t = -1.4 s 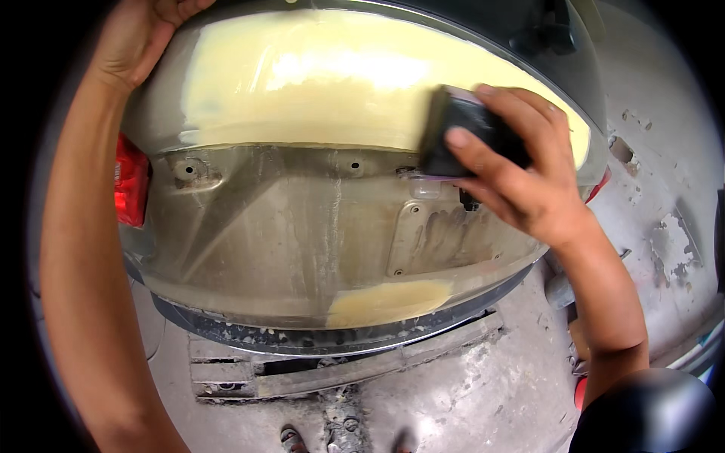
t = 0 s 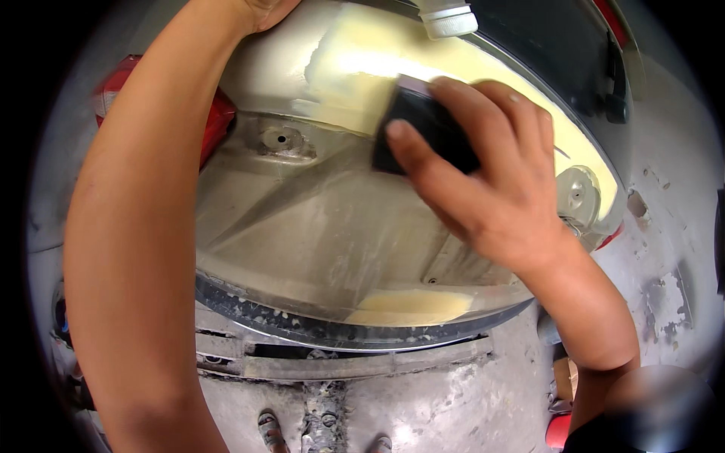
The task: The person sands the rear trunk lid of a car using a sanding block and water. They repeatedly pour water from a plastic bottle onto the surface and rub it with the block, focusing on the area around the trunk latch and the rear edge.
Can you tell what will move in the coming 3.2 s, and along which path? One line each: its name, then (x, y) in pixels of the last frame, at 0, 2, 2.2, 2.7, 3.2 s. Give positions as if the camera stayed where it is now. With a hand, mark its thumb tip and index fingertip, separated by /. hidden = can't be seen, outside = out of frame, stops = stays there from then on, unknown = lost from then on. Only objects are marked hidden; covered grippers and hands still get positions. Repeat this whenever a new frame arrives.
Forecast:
clear plastic water bottle: (439, 9) outside outside (380, 6) outside
black sanding block with purple sandpaper: (425, 129) (348, 109) (479, 157) (514, 178) (517, 183)
right hand: (444, 174)/(411, 139) (376, 160)/(331, 118) (465, 184)/(444, 149) (508, 206)/(495, 180) (507, 209)/(501, 192)

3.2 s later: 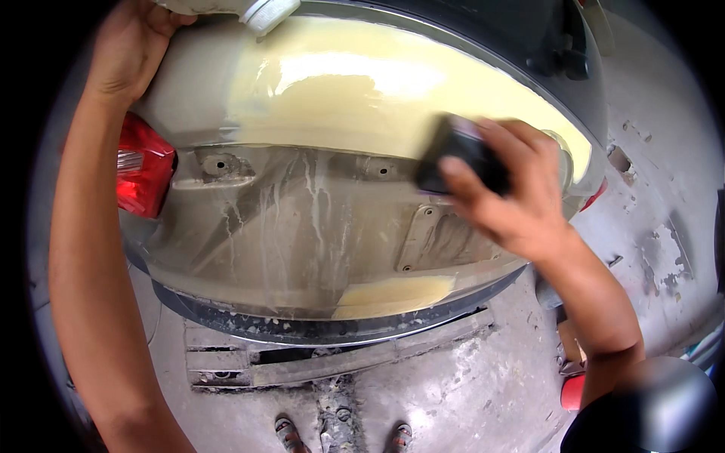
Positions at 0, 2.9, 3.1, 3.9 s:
clear plastic water bottle: (244, 7) hidden (267, 32) outside
black sanding block with purple sandpaper: (460, 159) (484, 143) (399, 121) (305, 98)
right hand: (455, 187)/(441, 172) (490, 176)/(467, 146) (422, 168)/(380, 134) (355, 154)/(295, 111)

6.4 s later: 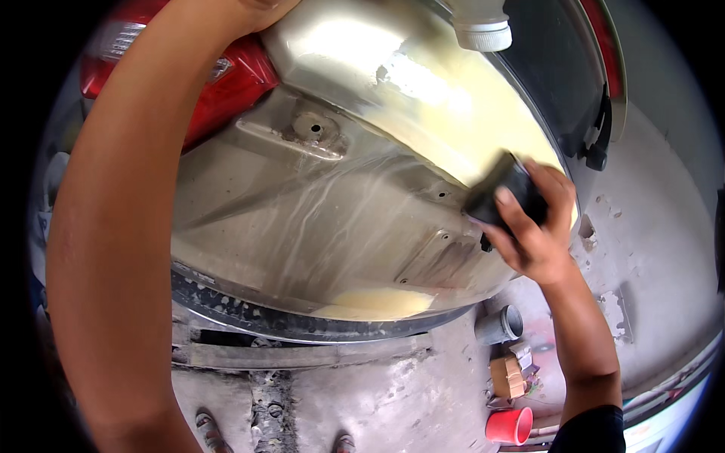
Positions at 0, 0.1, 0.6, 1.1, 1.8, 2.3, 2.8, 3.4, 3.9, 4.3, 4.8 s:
clear plastic water bottle: (478, 16) (479, 31) hidden hidden (472, 22) (476, 22) (485, 10) (458, 1) outside (453, 21) hidden
black sanding block with purple sandpaper: (505, 195) (439, 142) (431, 121) (407, 127) (521, 202) (498, 186) (460, 149) (365, 92) (416, 124) (392, 102) (448, 147)
right hand: (488, 221)/(492, 193) (430, 190)/(421, 147) (421, 171)/(418, 126) (403, 177)/(392, 136) (503, 225)/(508, 202) (488, 212)/(485, 187) (449, 186)/(444, 151) (372, 153)/(356, 106) (404, 166)/(393, 134) (388, 167)/(376, 114) (437, 191)/(429, 155)

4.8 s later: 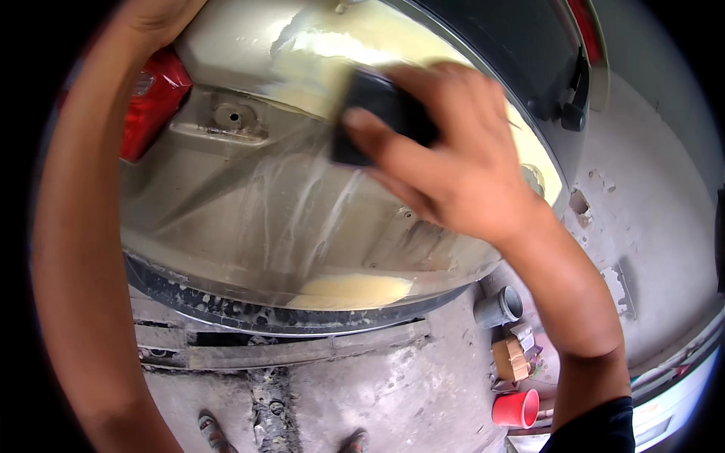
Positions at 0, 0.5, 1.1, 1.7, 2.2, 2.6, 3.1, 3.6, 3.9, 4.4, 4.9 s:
clear plastic water bottle: hidden hidden outside outside outside outside (240, 11) (119, 185) (250, 210) (315, 393) (201, 417)
black sanding block with purple sandpaper: (383, 118) (411, 127) (490, 172) (411, 131) (434, 341) (361, 432) (314, 410) (184, 318) (315, 339) (348, 417) (261, 446)
right hand: (381, 167)/(356, 128) (408, 169)/(391, 137) (474, 201)/(472, 171) (402, 169)/(388, 149) (409, 362)/(440, 320) (377, 418)/(366, 407) (373, 382)/(292, 328) (308, 322)/(237, 181) (446, 318)/(352, 184) (474, 361)/(318, 256) (411, 370)/(224, 238)

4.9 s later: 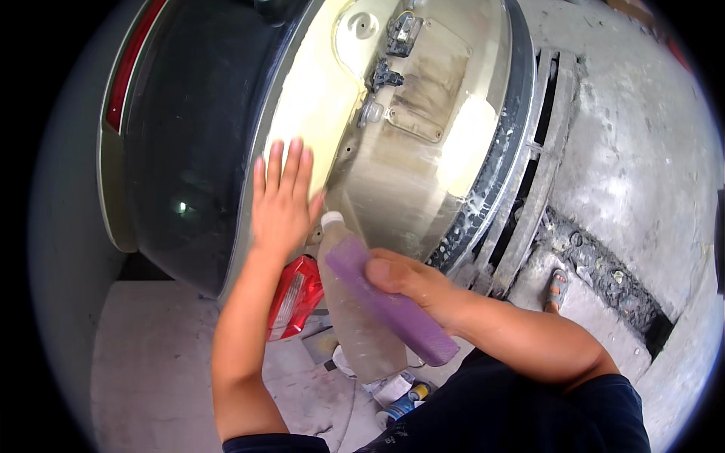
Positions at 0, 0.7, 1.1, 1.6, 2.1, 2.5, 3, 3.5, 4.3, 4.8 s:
clear plastic water bottle: (359, 306) (338, 338) (340, 338) (356, 302) (339, 309) (355, 270) (323, 311) (322, 327) (346, 310) (326, 340)
black sanding block with purple sandpaper: (391, 301) (369, 339) (372, 338) (400, 301) (379, 307) (414, 273) (368, 313) (360, 329) (394, 315) (364, 344)
left hand: (318, 194)/(305, 147) (312, 221)/(283, 184) (320, 192)/(282, 153) (344, 135)/(354, 96) (306, 213)/(301, 175) (370, 68)/(340, 32) (318, 209)/(295, 171) (314, 231)/(287, 191) (337, 195)/(302, 154) (329, 280)/(303, 255)
right hand: (362, 260)/(342, 269) (346, 311)/(333, 301) (346, 311)/(332, 297) (387, 263)/(358, 261) (354, 265)/(339, 265) (395, 220)/(367, 226) (339, 273)/(333, 275) (327, 305)/(331, 283) (376, 285)/(366, 265) (337, 323)/(337, 299)

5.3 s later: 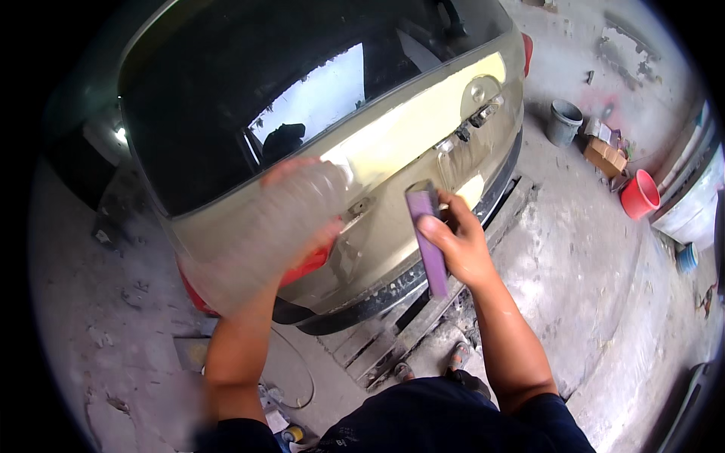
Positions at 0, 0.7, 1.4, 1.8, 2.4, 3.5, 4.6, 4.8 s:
clear plastic water bottle: (263, 236) (226, 179) stops
black sanding block with purple sandpaper: (428, 238) (374, 181) (366, 165) (374, 181) (356, 145) (361, 160) (366, 151) (393, 132)
left hand: (336, 216)/(311, 165) (283, 198)/(253, 144) (277, 195)/(256, 143) (256, 189)/(246, 144) (253, 189)/(243, 143) (276, 189)/(256, 136) stops
right hand: (417, 221)/(430, 197) (364, 204)/(369, 170) (354, 188)/(359, 152) (359, 200)/(366, 168) (341, 168)/(349, 131) (347, 177)/(358, 142) (347, 168)/(362, 135) (376, 139)/(393, 112)

